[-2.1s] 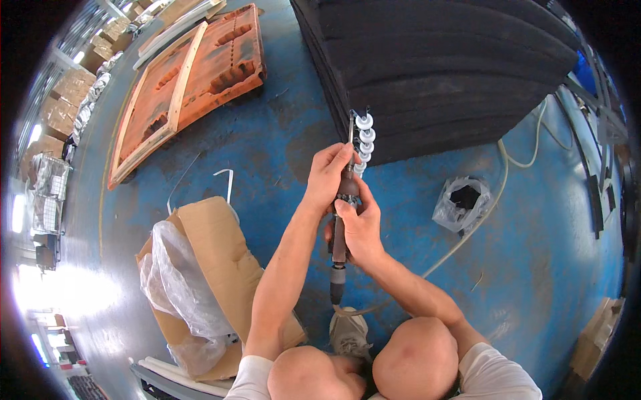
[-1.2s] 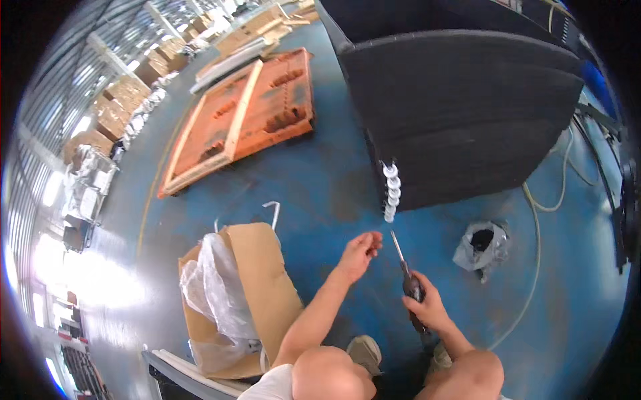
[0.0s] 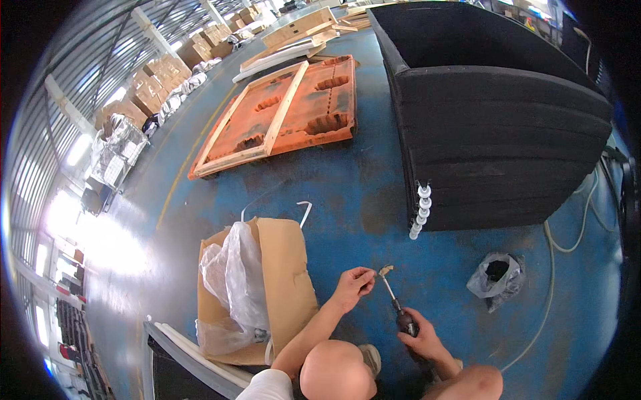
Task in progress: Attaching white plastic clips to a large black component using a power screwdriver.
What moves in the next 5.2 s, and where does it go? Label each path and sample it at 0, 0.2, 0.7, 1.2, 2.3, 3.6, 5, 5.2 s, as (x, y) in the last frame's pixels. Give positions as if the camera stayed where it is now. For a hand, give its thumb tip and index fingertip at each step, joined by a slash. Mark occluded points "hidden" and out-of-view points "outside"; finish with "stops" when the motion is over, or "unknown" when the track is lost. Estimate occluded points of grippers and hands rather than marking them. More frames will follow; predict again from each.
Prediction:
pneumatic screwdriver: (407, 322) (399, 323) (406, 331) (416, 316) (423, 319) (460, 309) (454, 279) (453, 276)
clear plastic bag: (233, 288) (233, 288) (233, 288) (248, 282) (242, 279) (287, 283) stops
white caster wheel: hidden hidden hidden hidden hidden (405, 227) (423, 182) (424, 182)
left hand: (370, 271)/(374, 275) (370, 274)/(371, 282) (374, 279)/(372, 285) (269, 330)/(270, 324) (264, 327)/(264, 319) (397, 230)/(404, 226) (422, 175)/(431, 181) (422, 175)/(430, 183)
right hand: (398, 336)/(404, 311) (394, 339)/(398, 313) (402, 342)/(399, 315) (407, 327)/(408, 297) (418, 328)/(424, 301) (450, 320)/(462, 288) (446, 286)/(454, 254) (445, 284)/(452, 252)

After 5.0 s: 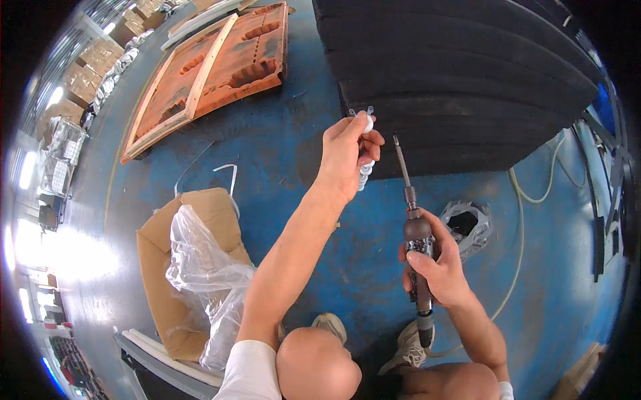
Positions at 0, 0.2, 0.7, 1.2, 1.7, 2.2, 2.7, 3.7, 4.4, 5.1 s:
pneumatic screwdriver: (418, 243) (416, 240) (404, 230) (402, 224) (398, 225) (397, 218) (394, 211) (400, 204) (397, 256) (378, 262)
left hand: (363, 113)/(375, 121) (364, 114)/(375, 123) (363, 113)/(369, 130) (363, 113)/(370, 131) (363, 111)/(369, 128) (361, 109)/(365, 125) (360, 109)/(365, 125) (362, 107)/(364, 122) (323, 164)/(334, 164) (314, 161)/(321, 159)
right hand: (409, 255)/(414, 211) (406, 252)/(411, 209) (395, 240)/(397, 202) (397, 228)/(393, 197) (401, 216)/(385, 193) (395, 216)/(383, 189) (391, 209)/(384, 183) (392, 203)/(391, 176) (386, 266)/(391, 230) (367, 278)/(369, 238)

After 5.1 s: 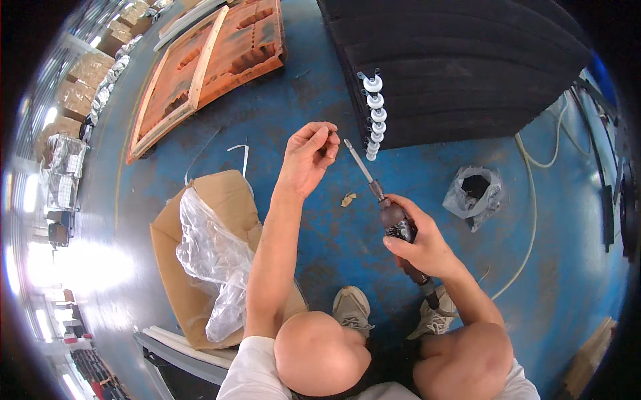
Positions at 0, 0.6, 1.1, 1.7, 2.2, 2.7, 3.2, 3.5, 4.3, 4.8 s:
pneumatic screwdriver: (397, 224) (393, 223) (366, 202) (351, 189) (347, 183) (345, 174) (345, 172) (380, 219) (395, 238) (394, 232)
clear plastic bag: (215, 260) (215, 260) (215, 260) (215, 260) (215, 260) (215, 260) (215, 260) (215, 260) (215, 260) (235, 268)
left hand: (324, 128)/(331, 126) (338, 134)/(339, 139) (352, 92)/(359, 106) (355, 77)/(366, 94) (353, 76)/(365, 95) (341, 93)/(349, 94) (330, 133)/(333, 135) (313, 131)/(321, 139) (347, 163)/(342, 173) (254, 271)/(260, 266)
right hand: (387, 241)/(386, 201) (385, 243)/(380, 201) (360, 200)/(360, 172) (349, 170)/(349, 150) (348, 171)/(345, 148) (344, 159)/(343, 143) (340, 170)/(350, 145) (370, 233)/(372, 196) (394, 250)/(388, 212) (392, 245)/(390, 210)

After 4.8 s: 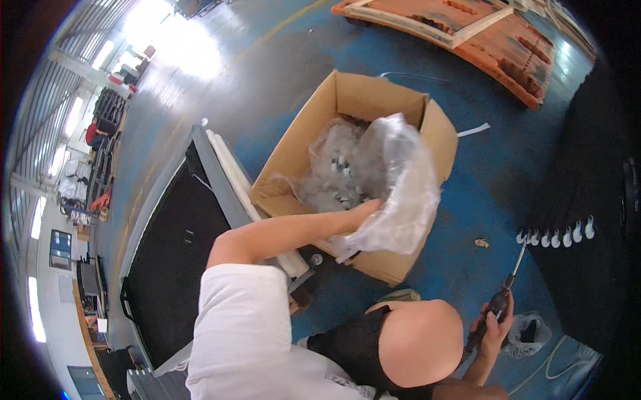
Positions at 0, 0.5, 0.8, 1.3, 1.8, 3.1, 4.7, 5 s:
pneumatic screwdriver: (498, 305) (511, 314) (516, 309) (535, 329) (521, 354) (562, 311) (567, 302) (569, 303)
clear plastic bag: (376, 185) (393, 183) (325, 164) (433, 164) stops
white caster wheel: hidden hidden hidden (460, 146) (592, 205) (593, 220) stops
left hand: (384, 204)/(387, 205) (357, 165)/(352, 160) (325, 159)/(328, 152) (457, 145)/(465, 135) (586, 208)/(598, 204) (591, 209)/(604, 213) stops
right hand: (492, 311)/(508, 290) (504, 315)/(524, 297) (507, 322)/(525, 297) (523, 340)/(546, 313) (511, 359)/(531, 340) (560, 316)/(568, 290) (569, 307)/(570, 282) (571, 307)/(573, 281)

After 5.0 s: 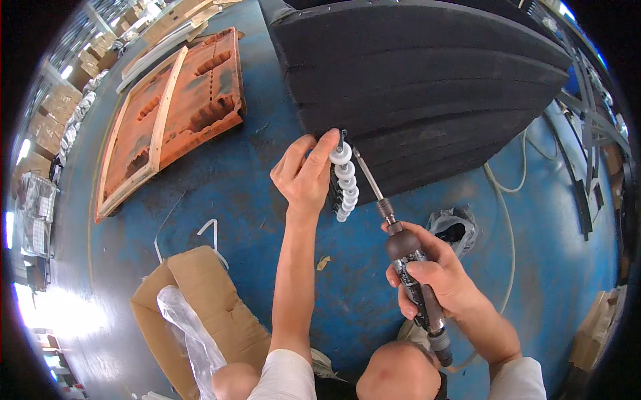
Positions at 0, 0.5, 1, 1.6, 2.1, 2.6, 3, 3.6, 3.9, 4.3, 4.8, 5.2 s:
pneumatic screwdriver: (408, 258) (408, 261) (406, 260) (406, 254) (402, 249) (406, 240) (408, 237) (436, 280) (421, 295) (407, 297) (407, 297) (398, 297)
left hand: (328, 145)/(334, 131) (331, 146)/(336, 131) (330, 144)/(336, 133) (330, 144)/(337, 134) (324, 146)/(334, 132) (326, 142)/(334, 130) (326, 142)/(332, 130) (253, 174)/(257, 169) (278, 196)/(287, 194) (305, 196)/(313, 203) (331, 204)/(333, 212) (331, 184)/(340, 202)
right hand: (409, 268)/(390, 228) (411, 271)/(389, 231) (410, 273)/(389, 232) (405, 265)/(388, 226) (403, 261)/(384, 222) (408, 250)/(387, 214) (407, 249)/(386, 212) (425, 296)/(425, 251) (415, 311)/(413, 268) (402, 318)/(398, 274) (399, 320)/(393, 274) (391, 314)/(382, 268)

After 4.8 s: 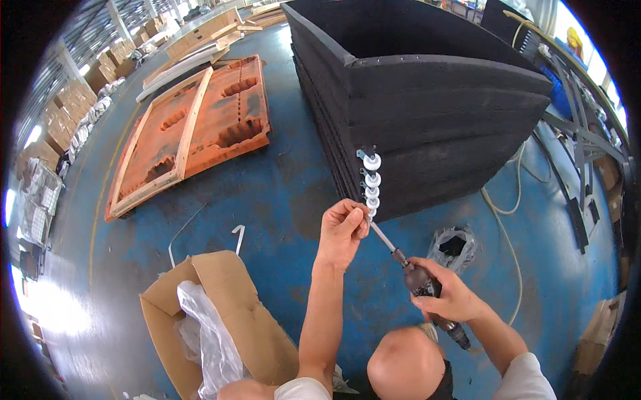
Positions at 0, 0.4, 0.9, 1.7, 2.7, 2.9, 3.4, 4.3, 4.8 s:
pneumatic screwdriver: (422, 283) (415, 280) (395, 262) (386, 263) (384, 252) (384, 260) (465, 239) (426, 308) (392, 318)
left hand: (360, 208)/(362, 215) (362, 191)/(368, 206) (365, 170)/(367, 173) (389, 194)/(393, 209) (382, 180)/(386, 200) (337, 197)/(334, 194) (309, 194)/(314, 188) (345, 240)/(350, 245) (286, 278)/(291, 284)
right hand: (416, 302)/(409, 266) (411, 291)/(401, 259) (392, 256)/(383, 233) (390, 249)/(376, 244) (384, 235)/(373, 226) (386, 250)/(373, 234) (468, 259)/(453, 219) (425, 328)/(408, 290) (398, 339)/(368, 301)

